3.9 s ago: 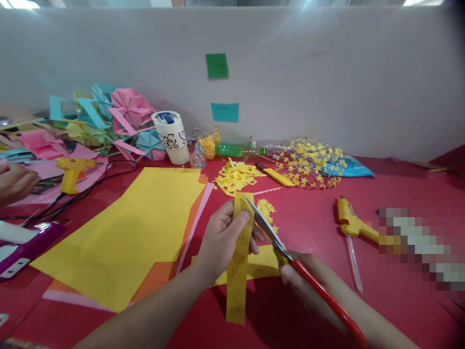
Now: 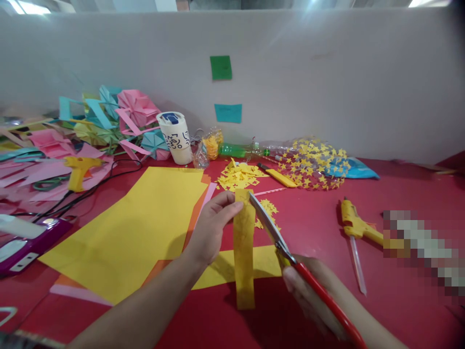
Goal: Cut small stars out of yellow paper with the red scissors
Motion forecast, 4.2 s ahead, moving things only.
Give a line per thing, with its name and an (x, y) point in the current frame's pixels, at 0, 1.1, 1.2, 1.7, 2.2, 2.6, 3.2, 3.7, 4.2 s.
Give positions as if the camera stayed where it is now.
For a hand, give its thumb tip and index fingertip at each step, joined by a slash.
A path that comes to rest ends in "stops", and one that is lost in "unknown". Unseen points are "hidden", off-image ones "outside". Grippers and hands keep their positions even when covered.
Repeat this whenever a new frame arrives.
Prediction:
red-handled scissors: (288, 257) (288, 243) (289, 240) (287, 253) (286, 263) (286, 262) (287, 262) (287, 262) (287, 258)
yellow paper strip with drawn stars: (244, 249) (241, 206) (234, 215) (226, 191) (217, 199) (219, 201) (222, 200) (222, 199) (231, 201)
left hand: (244, 203)/(238, 211) (259, 223)/(256, 234) (271, 232)/(266, 249) (242, 207)/(236, 212) (237, 203)/(241, 215) (239, 204)/(243, 216) (237, 204)/(240, 215) (235, 203)/(240, 215) (238, 206)/(243, 221)
right hand: (274, 267)/(295, 288) (286, 243)/(287, 280) (288, 239)/(290, 283) (281, 260)/(292, 291) (280, 276)/(295, 293) (274, 276)/(292, 294) (270, 273)/(293, 291) (271, 274)/(293, 291) (274, 276)/(288, 294)

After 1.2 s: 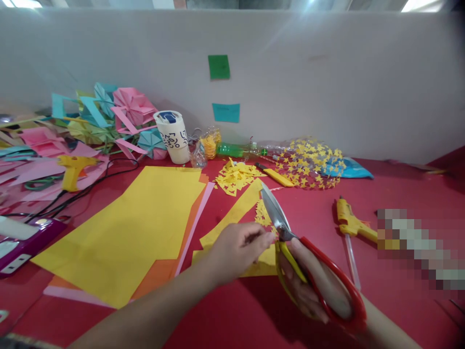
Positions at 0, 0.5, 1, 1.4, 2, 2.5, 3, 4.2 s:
red-handled scissors: (287, 238) (285, 251) (284, 260) (283, 260) (284, 260) (284, 260) (285, 256) (279, 258)
yellow paper strip with drawn stars: (232, 214) (224, 190) (215, 199) (217, 200) (220, 199) (220, 199) (229, 200) (208, 244)
left hand: (269, 231)/(264, 248) (241, 206)/(235, 211) (235, 203)/(240, 214) (237, 203)/(241, 215) (235, 203)/(238, 214) (233, 202)/(238, 214) (236, 205)/(242, 220) (250, 212)/(249, 239)
right hand: (286, 238)/(287, 281) (279, 258)/(289, 289) (277, 273)/(293, 290) (271, 273)/(289, 291) (268, 271)/(291, 288) (269, 272)/(291, 289) (271, 274)/(286, 292) (273, 261)/(279, 293)

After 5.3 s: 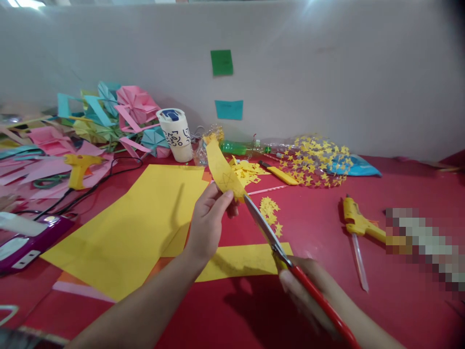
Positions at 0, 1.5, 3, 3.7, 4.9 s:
yellow paper strip with drawn stars: (222, 172) (233, 185) (217, 198) (226, 198) (245, 187)
left hand: (232, 192)/(235, 199) (235, 194)/(237, 201) (248, 208)/(251, 216) (247, 207)/(249, 216) (237, 193)/(236, 189)
right hand: (275, 267)/(291, 292) (274, 267)/(296, 291) (285, 266)/(291, 292) (280, 266)/(297, 291) (274, 266)/(294, 289)

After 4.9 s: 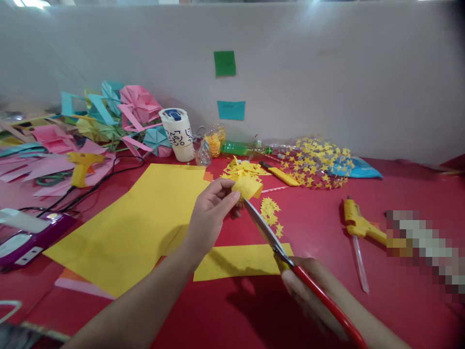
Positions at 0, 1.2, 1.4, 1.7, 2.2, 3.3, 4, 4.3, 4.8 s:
yellow paper strip with drawn stars: (247, 187) (250, 191) (250, 191) (250, 192) (249, 194) (248, 195) (247, 194) (247, 195) (256, 198)
left hand: (239, 193)/(238, 189) (240, 198)/(247, 187) (240, 197)/(247, 187) (239, 198)/(247, 187) (236, 196)/(244, 186) (247, 202)/(249, 184) (245, 201)/(247, 183) (243, 202)/(248, 183) (244, 213)/(255, 191)

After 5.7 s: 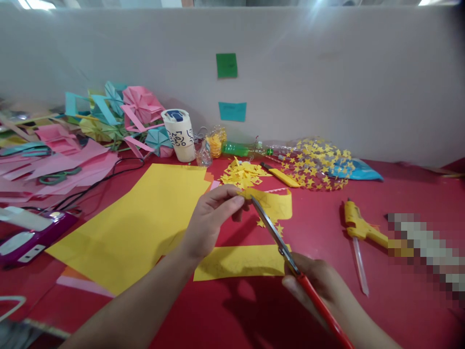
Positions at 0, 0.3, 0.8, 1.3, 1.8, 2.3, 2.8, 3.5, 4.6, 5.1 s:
red-handled scissors: (291, 264) (292, 266) (291, 265) (290, 263) (292, 263) (291, 263) (291, 264) (291, 265) (302, 228) (296, 213)
yellow paper strip with drawn stars: (272, 203) (280, 210) (277, 211) (283, 215) (284, 198) (261, 203) (256, 202) (255, 203) (279, 255) (247, 228)
small yellow paper star: hidden hidden hidden hidden (243, 201) (245, 198) (245, 201) (245, 202) (287, 242) hidden
left hand: (243, 198)/(245, 202) (243, 199)/(244, 208) (243, 200)/(243, 211) (243, 201)/(241, 214) (242, 201)/(239, 208) (246, 205)/(244, 210) (248, 207)/(239, 218) (250, 209)/(241, 218) (287, 248)/(279, 256) (256, 214)/(241, 223)
right hand: (277, 278)/(299, 291) (281, 287)/(301, 298) (282, 279)/(305, 295) (284, 273)/(303, 293) (282, 275)/(300, 291) (290, 276)/(302, 298) (289, 274)/(296, 299) (288, 272)/(299, 300) (286, 245)/(291, 253) (285, 222)/(301, 231)

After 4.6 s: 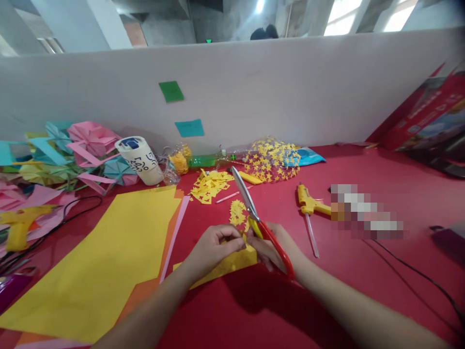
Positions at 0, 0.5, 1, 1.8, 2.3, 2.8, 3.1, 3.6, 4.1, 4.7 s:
red-handled scissors: (256, 220) (255, 208) (233, 216) (255, 228) (252, 237) stops
yellow paper strip with drawn stars: (240, 248) (208, 233) (218, 241) (194, 241) (191, 246) (195, 251) (193, 255) (192, 256) (190, 253) (189, 254)
left hand: (244, 240)/(241, 249) (213, 219)/(203, 230) (216, 227)/(215, 224) (200, 204)/(198, 210) (200, 205)/(199, 212) (206, 209)/(209, 214) stops
right hand: (245, 238)/(251, 244) (249, 218)/(259, 222) (227, 237)/(234, 240) (243, 240)/(262, 245) (242, 251)/(263, 257) (239, 251)/(261, 263) (238, 254)/(259, 265) (238, 251)/(257, 268) stops

